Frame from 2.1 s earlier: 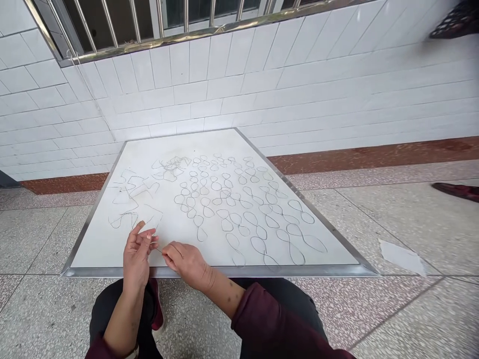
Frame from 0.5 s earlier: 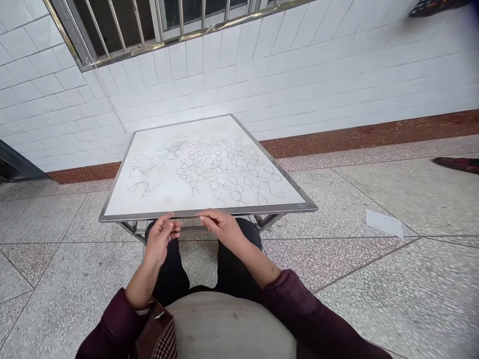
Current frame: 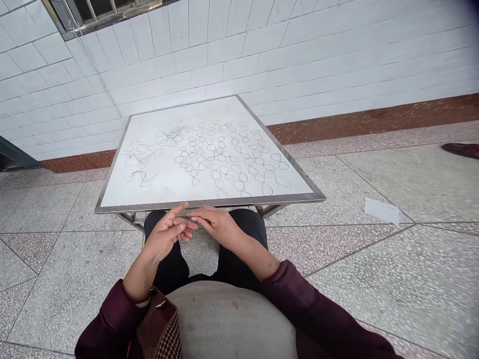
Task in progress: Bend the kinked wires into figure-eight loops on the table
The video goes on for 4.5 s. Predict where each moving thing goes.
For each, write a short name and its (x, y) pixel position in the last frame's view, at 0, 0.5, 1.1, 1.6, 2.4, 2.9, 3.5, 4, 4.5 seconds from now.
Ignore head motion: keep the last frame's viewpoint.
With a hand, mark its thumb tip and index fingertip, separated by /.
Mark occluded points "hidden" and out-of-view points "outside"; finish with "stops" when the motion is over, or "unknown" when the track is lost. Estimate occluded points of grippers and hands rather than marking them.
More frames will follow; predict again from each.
thin dark wire: (186, 216) (183, 179) (180, 154) (178, 158) (184, 162) stops
left hand: (187, 223)/(187, 205) (179, 182)/(170, 166) (176, 147)/(164, 141) (174, 154)/(161, 144) (182, 165)/(177, 148) (182, 166)/(183, 149) (182, 166)/(182, 150) (181, 165)/(181, 156) (177, 165)/(180, 153)
right hand: (194, 217)/(187, 217) (184, 175)/(182, 181) (180, 149)/(181, 155) (180, 161)/(178, 161) (187, 162)/(185, 164) (185, 163)/(184, 164) (185, 161)/(186, 164) (188, 156)/(186, 164) (189, 153)/(186, 163)

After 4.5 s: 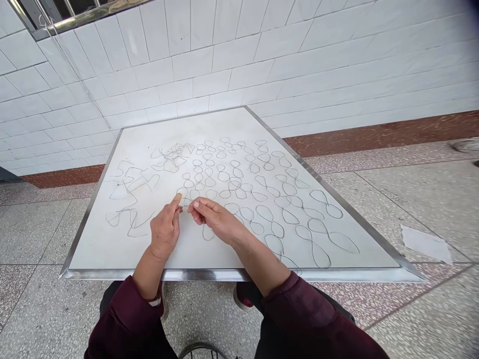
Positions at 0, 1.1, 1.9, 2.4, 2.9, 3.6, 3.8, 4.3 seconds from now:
thin dark wire: (185, 206) (173, 210) (175, 210) (175, 207) (178, 209) (182, 211) stops
left hand: (175, 211)/(180, 195) (164, 207)/(158, 190) (164, 203)/(154, 191) (169, 204)/(159, 193) (173, 205)/(165, 194) (178, 208)/(173, 197) (178, 208)/(169, 193) (180, 210)/(171, 197)
right hand: (194, 200)/(190, 213) (186, 215)/(173, 214) (189, 207)/(182, 208) (186, 211)/(174, 206) (187, 212)/(177, 214) (187, 211)/(181, 213) (185, 211)/(181, 212) (185, 213)/(182, 217)

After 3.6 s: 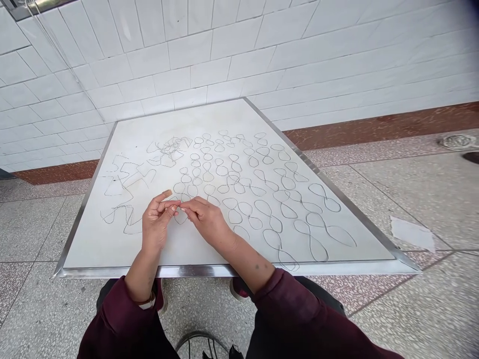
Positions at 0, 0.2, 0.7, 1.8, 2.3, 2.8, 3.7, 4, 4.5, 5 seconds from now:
thin dark wire: (180, 207) (178, 208) (178, 209) (181, 208) (182, 210) (182, 211) (181, 211) (182, 212) (181, 212) (185, 217)
left hand: (175, 204)/(169, 192) (175, 205)/(166, 189) (177, 206)/(168, 192) (178, 205)/(177, 194) (179, 206)/(175, 195) (183, 208)/(176, 197) (181, 208)/(173, 195) (183, 209)/(176, 195) (181, 210)/(175, 195) (187, 217)/(179, 195)

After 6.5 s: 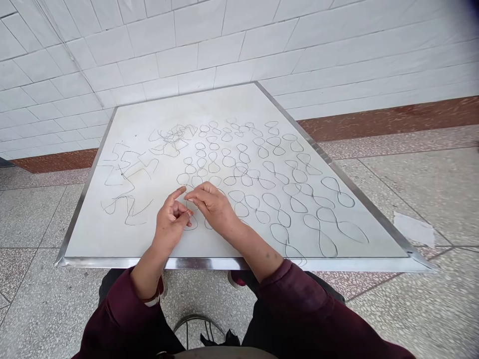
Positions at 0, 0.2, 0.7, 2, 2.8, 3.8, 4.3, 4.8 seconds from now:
thin dark wire: (189, 212) (187, 211) (187, 208) (185, 206) (185, 206) (181, 204) stops
left hand: (192, 212)/(185, 188) (190, 212)/(183, 188) (188, 209)/(178, 187) (184, 204)/(174, 186) (184, 203)/(174, 188) stops
right hand: (192, 197)/(183, 201) (193, 197)/(183, 200) (196, 187)/(189, 189) (193, 193)/(185, 192) (191, 192)/(190, 200) (186, 205)/(184, 202) (184, 202)/(185, 206) (187, 202)/(186, 208)

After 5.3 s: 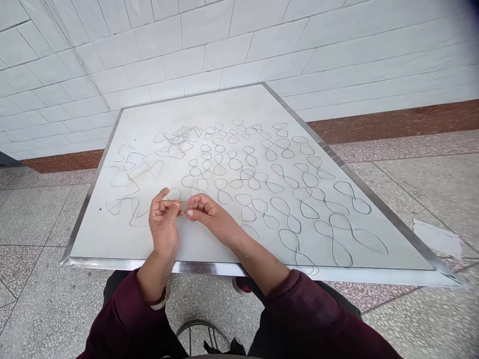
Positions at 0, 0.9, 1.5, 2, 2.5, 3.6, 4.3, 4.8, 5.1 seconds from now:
thin dark wire: (181, 203) (178, 204) (172, 200) (176, 202) (177, 202) (189, 208) (194, 207) (198, 206) (198, 206)
left hand: (178, 201)/(167, 190) (177, 200)/(165, 187) (173, 198)/(162, 188) (175, 199)/(166, 188) (177, 200)/(168, 188) (188, 204)/(179, 190) (195, 206)/(186, 191) stops
right hand: (188, 210)/(188, 205) (190, 214)/(190, 212) (243, 236)/(245, 231) (236, 218)/(239, 223) (240, 232)/(241, 232) (193, 211)/(195, 210) (196, 206)/(197, 208) (200, 204)/(201, 206) (199, 205)/(201, 205)

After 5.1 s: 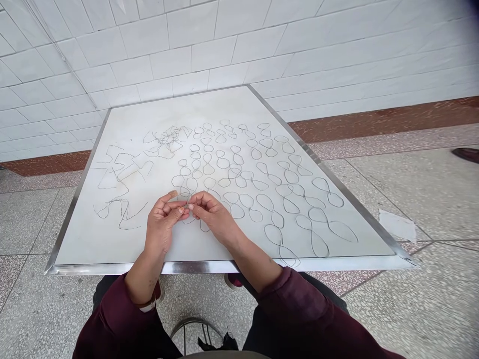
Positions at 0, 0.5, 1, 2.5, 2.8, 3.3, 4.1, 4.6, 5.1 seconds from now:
left hand: (184, 206)/(176, 193) (184, 207)/(176, 195) (175, 202)/(167, 192) (179, 203)/(177, 196) (182, 206)/(179, 197) (181, 205)/(176, 197) (182, 208)/(175, 195) (180, 207)/(173, 193) (178, 207)/(172, 194)
right hand: (188, 205)/(190, 205) (186, 208)/(189, 205) (188, 203)/(185, 209) (191, 206)/(188, 204) (192, 203)/(190, 203) (193, 204)/(189, 202) (196, 207)/(186, 203) (185, 214)/(183, 203) (186, 217)/(183, 202)

